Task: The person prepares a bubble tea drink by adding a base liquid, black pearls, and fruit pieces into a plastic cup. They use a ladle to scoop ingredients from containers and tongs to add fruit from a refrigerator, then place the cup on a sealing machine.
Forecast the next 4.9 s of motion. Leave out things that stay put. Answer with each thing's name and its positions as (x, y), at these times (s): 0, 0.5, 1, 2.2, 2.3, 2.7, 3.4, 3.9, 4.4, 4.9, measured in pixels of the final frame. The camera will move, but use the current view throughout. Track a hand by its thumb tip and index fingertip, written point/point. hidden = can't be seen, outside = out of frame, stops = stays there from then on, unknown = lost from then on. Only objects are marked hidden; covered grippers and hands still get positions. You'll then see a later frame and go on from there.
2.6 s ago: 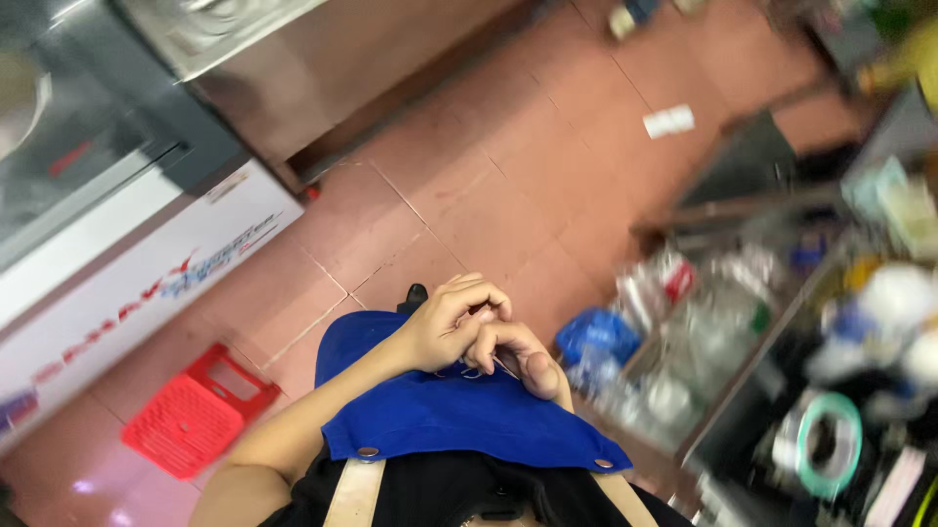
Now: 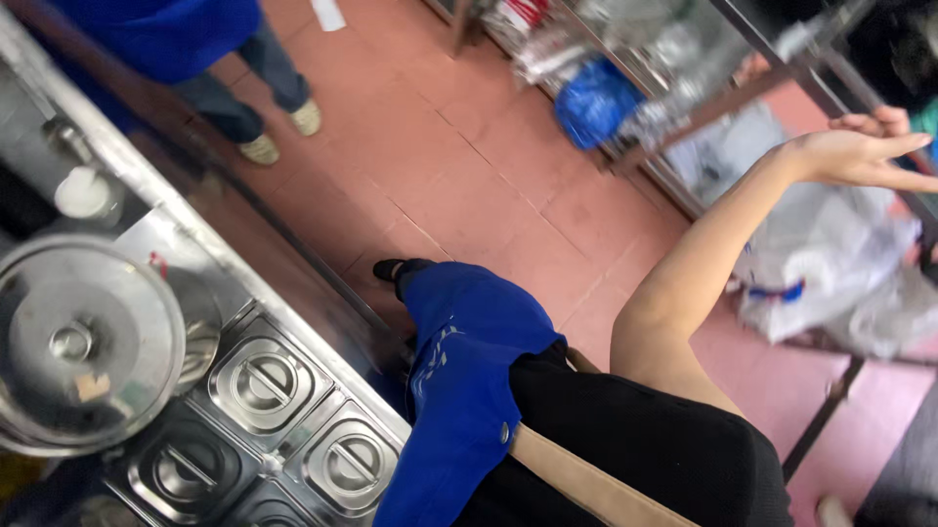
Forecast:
long white paper receipt: (327, 13) (327, 13) (327, 13) (327, 13) (327, 13) (327, 13) (327, 13) (327, 13) outside outside
small white order sticker: hidden hidden hidden outside outside (331, 271) outside outside outside outside
right hand: (937, 142)/outside (909, 189)/outside (202, 487)/(159, 504) outside outside (299, 443)/(267, 459) outside outside outside outside

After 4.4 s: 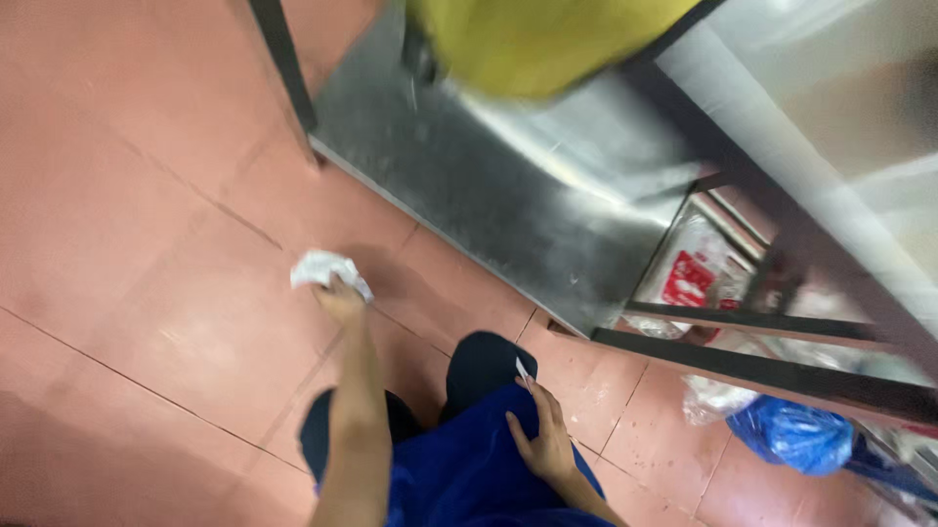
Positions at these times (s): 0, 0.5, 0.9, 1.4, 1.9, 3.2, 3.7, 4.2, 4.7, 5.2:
long white paper receipt: (330, 272) (666, 182) outside hidden hidden hidden hidden hidden hidden hidden
small white order sticker: (523, 370) (874, 128) outside outside hidden hidden hidden hidden hidden hidden
left hand: (335, 239)/(304, 236) (706, 99)/(661, 50) outside unknown
right hand: (503, 403)/(524, 362) (682, 237)/(843, 185) (771, 65)/outside outside unknown

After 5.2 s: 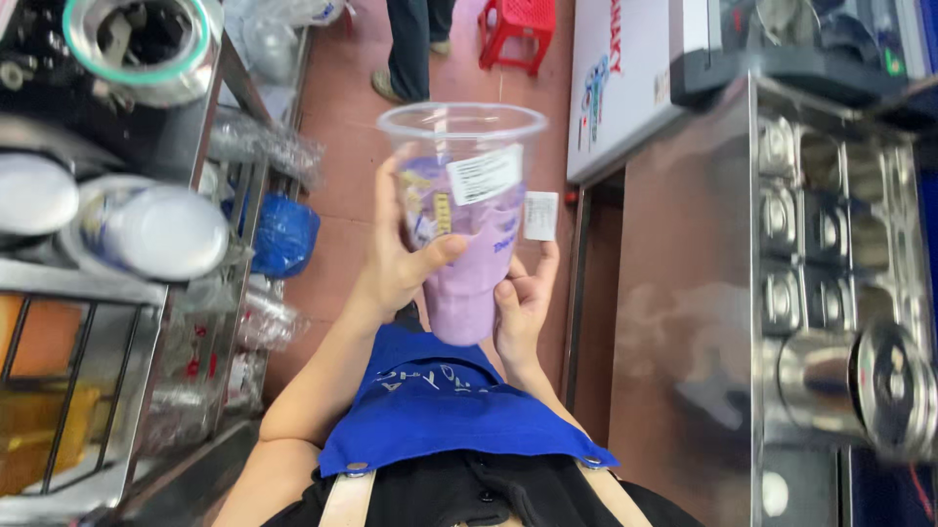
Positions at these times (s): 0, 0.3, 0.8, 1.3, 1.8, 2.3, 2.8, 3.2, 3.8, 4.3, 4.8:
clear plastic cup coated with purple paste: (463, 220) (477, 67) outside outside outside outside outside outside (263, 89) (307, 501) outside
small white order sticker: (541, 215) (549, 74) outside outside outside outside outside outside (414, 4) (390, 269) outside
left hand: (458, 247)/(424, 154) (486, 147)/(469, 104) outside outside outside outside outside outside outside/(304, 91) (313, 384)/(321, 463) outside
right hand: (496, 284)/(545, 227) (488, 131)/(553, 90) outside outside outside outside outside outside (341, 25)/(341, 38) (310, 294)/(311, 302) outside

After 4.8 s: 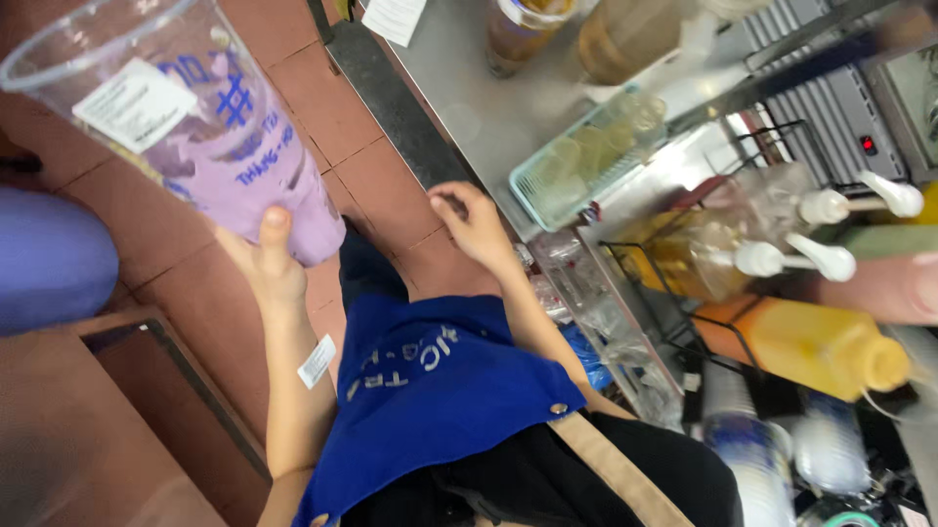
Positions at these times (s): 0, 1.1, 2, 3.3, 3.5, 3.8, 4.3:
clear plastic cup coated with purple paste: (198, 132) outside outside outside outside outside outside
small white order sticker: (315, 362) outside outside outside outside outside outside
left hand: (276, 215)/(234, 171) outside outside outside outside outside outside
right hand: (436, 203)/(434, 195) (383, 82)/(417, 6) (382, 21)/outside (361, 23)/outside (362, 24)/outside stops

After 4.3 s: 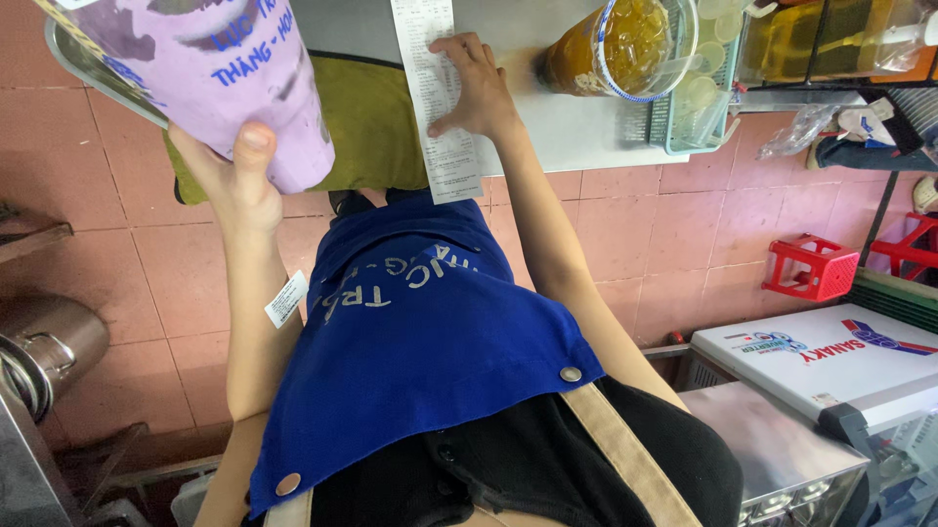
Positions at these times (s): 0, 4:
clear plastic cup coated with purple paste: (223, 70) outside
small white order sticker: (286, 299) (290, 232)
left hand: (257, 126)/(181, 64) (377, 87)/outside
right hand: (432, 138)/(424, 44) outside

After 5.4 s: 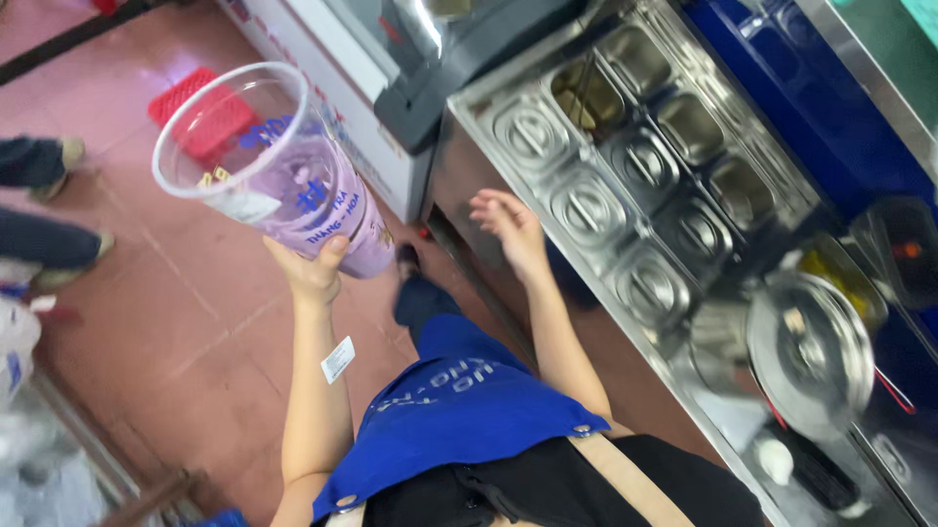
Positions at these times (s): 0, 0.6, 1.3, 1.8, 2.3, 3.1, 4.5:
clear plastic cup coated with purple paste: (278, 176) outside outside outside outside outside outside
small white order sticker: (337, 360) outside outside outside outside outside outside
sliding glass freezer lid: (447, 29) outside outside outside stops
left hand: (346, 238)/(287, 185) outside outside outside outside outside outside
right hand: (492, 199)/(481, 190) (528, 5)/(532, 11) outside outside outside outside outside

